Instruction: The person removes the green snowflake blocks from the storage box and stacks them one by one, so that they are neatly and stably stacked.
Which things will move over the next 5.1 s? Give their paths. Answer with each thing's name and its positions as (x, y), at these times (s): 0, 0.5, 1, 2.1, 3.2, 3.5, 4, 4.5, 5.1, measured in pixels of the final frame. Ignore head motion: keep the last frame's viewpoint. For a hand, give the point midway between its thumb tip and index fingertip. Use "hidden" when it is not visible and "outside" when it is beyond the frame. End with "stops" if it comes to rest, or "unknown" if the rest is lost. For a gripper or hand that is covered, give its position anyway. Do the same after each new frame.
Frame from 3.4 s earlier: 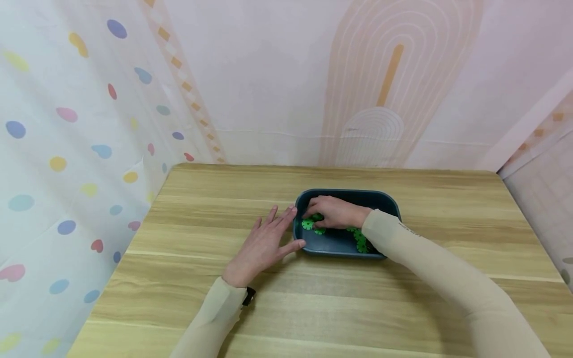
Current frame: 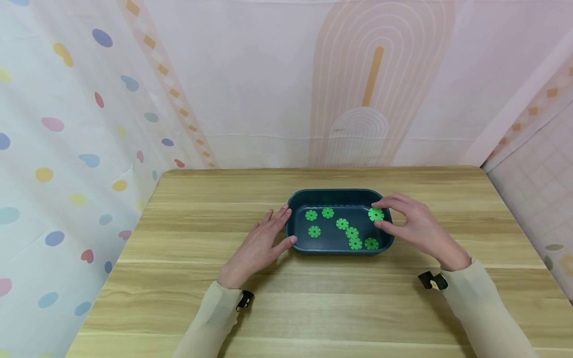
green snowflake block: (376, 214) (393, 215) (404, 218) (406, 225) (404, 230) stops
right hand: (360, 215) (376, 216) (387, 219) (390, 224) (387, 228) (387, 228) (388, 230) (391, 221) (373, 218)

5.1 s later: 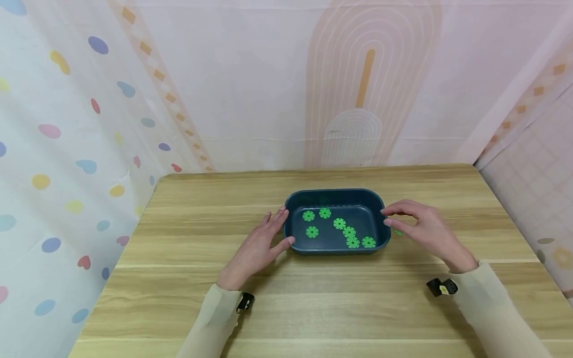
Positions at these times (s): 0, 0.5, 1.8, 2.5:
right hand: (370, 216) (340, 223) (299, 230) (298, 231)

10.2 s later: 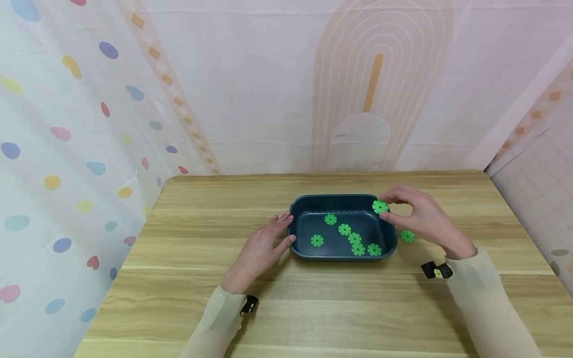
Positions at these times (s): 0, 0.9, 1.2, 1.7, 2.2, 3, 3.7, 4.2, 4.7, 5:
green snowflake block: (380, 207) (403, 217) (407, 221) (409, 229) (410, 233) (408, 235) stops
right hand: (365, 207) (387, 218) (390, 223) (393, 230) stops

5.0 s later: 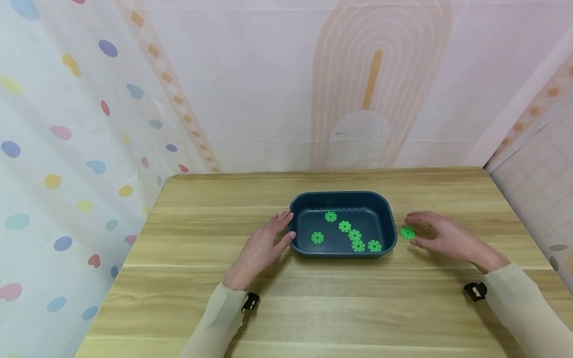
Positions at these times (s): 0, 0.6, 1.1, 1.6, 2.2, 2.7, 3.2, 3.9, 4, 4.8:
right hand: (393, 230) (378, 219) (347, 226) (324, 232) (310, 233) (306, 234) (303, 235) stops

